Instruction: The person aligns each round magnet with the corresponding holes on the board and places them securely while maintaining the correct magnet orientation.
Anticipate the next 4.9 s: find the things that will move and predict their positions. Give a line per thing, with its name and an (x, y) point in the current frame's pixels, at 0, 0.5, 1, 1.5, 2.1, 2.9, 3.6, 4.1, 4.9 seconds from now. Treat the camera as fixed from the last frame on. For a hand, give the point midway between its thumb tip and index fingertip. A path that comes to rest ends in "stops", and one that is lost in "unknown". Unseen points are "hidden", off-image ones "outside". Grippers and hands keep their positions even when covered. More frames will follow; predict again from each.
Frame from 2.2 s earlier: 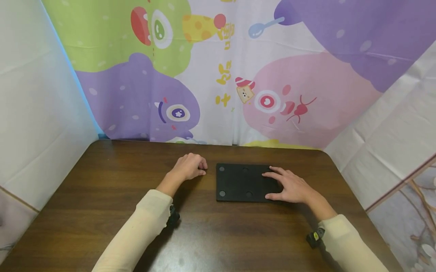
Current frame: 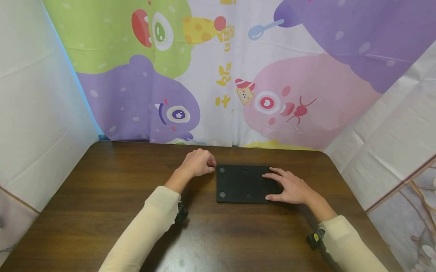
round gray magnet: (215, 167) (220, 167) (225, 168) (230, 168) (235, 167) (240, 167) (245, 165) (249, 166) (248, 169)
left hand: (213, 167) (218, 167) (224, 167) (228, 167) (233, 167) (237, 165) (243, 164) stops

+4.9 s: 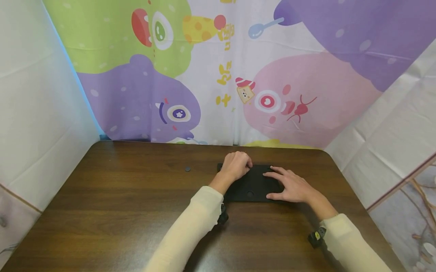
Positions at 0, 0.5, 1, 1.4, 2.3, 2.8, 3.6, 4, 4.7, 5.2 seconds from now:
left hand: (246, 165) (244, 166) (244, 167) (244, 167) (243, 165) (235, 163) (226, 159) (220, 158) (212, 158) (205, 158)

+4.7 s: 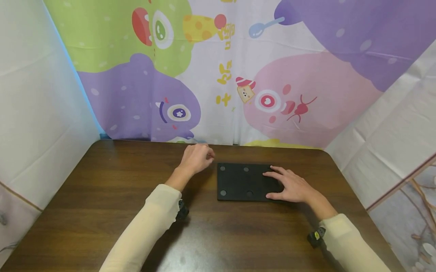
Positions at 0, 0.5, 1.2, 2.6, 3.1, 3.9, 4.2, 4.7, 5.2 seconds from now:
round gray magnet: hidden hidden hidden (187, 167) (187, 168) (188, 168) (188, 168) (191, 166) (198, 167)
left hand: (211, 157) (205, 157) (199, 158) (190, 166) (189, 167) (190, 167) (190, 167) (191, 165) (197, 167)

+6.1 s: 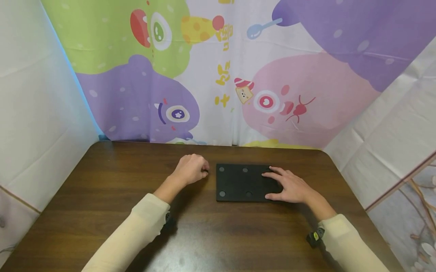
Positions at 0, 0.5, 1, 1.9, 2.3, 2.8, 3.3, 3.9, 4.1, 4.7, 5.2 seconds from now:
round gray magnet: (207, 172) (215, 174) (223, 176) (236, 178) (241, 181) (245, 184) (249, 188) (250, 193) (250, 193) hidden hidden
left hand: (205, 170) (214, 173) (222, 174) (235, 177) (239, 179) (243, 182) (247, 187) (248, 191) stops

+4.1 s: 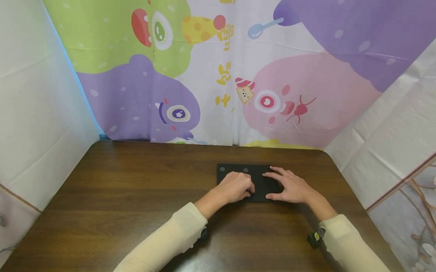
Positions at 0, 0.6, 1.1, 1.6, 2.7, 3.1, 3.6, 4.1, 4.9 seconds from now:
left hand: (248, 191) (247, 192) (246, 191) (247, 191) (248, 187) (242, 184) (234, 180) (227, 174) (226, 173)
right hand: (260, 182) (259, 183) (260, 183) (260, 183) (260, 179) (262, 178) (266, 179) (270, 178) (274, 181)

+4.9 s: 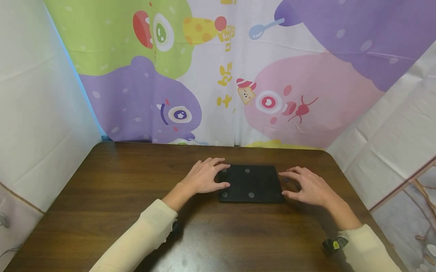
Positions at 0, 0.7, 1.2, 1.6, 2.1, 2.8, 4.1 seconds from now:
left hand: (227, 173) (228, 177) (227, 180) (227, 183) stops
right hand: (276, 181) (281, 186) (285, 186) (286, 187) (288, 188) (289, 188) (292, 187)

